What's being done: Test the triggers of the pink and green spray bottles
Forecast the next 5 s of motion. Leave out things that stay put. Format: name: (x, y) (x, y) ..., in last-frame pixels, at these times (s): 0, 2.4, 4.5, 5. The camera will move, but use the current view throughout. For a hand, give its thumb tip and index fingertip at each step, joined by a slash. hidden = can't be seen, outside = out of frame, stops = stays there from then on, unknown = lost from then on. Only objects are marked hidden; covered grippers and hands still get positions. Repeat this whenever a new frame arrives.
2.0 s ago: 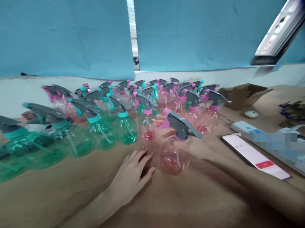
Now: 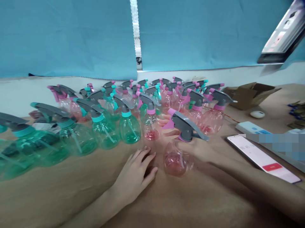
right hand: (174, 142)/(168, 138) (169, 137)/(171, 142) (172, 140)/(171, 141) (172, 139)/(166, 135)

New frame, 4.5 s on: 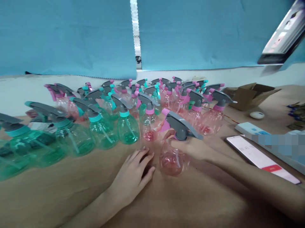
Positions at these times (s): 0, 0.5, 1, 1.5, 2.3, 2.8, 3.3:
pink spray bottle with grey head: (175, 146) (176, 146) (173, 147) (173, 149) (173, 123) (171, 116) (172, 115)
left hand: (152, 168)/(155, 156) (152, 167)/(155, 156) (151, 167)/(154, 156) (151, 166)/(154, 156) (151, 166)/(153, 155) (151, 166)/(154, 156) (163, 157)/(167, 149)
right hand: (170, 141)/(170, 142) (170, 140)/(164, 135) (165, 140)/(161, 134) (169, 155)/(162, 128) (168, 124)/(176, 114) (166, 118)/(175, 107) (203, 117)/(205, 112)

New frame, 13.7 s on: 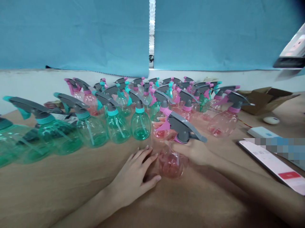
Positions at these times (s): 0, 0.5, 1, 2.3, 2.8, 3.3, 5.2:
right hand: (169, 142)/(177, 146) (168, 141)/(170, 146) (168, 141)/(168, 143) (166, 142)/(168, 148) stops

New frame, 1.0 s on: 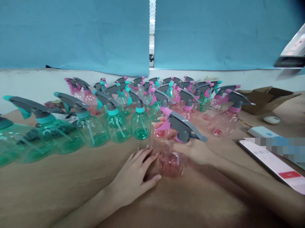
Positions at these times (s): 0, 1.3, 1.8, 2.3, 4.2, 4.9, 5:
pink spray bottle with grey head: (176, 148) (177, 148) (177, 148) (177, 148) hidden (194, 148) (214, 142)

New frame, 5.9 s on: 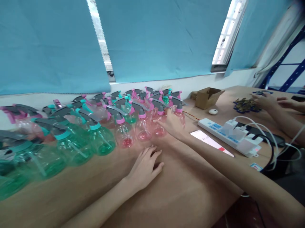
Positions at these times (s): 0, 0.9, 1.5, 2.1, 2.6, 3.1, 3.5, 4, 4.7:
pink spray bottle with grey head: (178, 114) (178, 127) (177, 139) (121, 169) (103, 176) (108, 173) (112, 171) stops
left hand: (162, 164)/(162, 152) (170, 152)/(172, 145) (174, 161)/(164, 138) (128, 192)/(122, 161) (107, 212)/(103, 172) (106, 212)/(105, 173) (104, 204)/(106, 177) (103, 201)/(106, 177) (103, 200)/(106, 177)

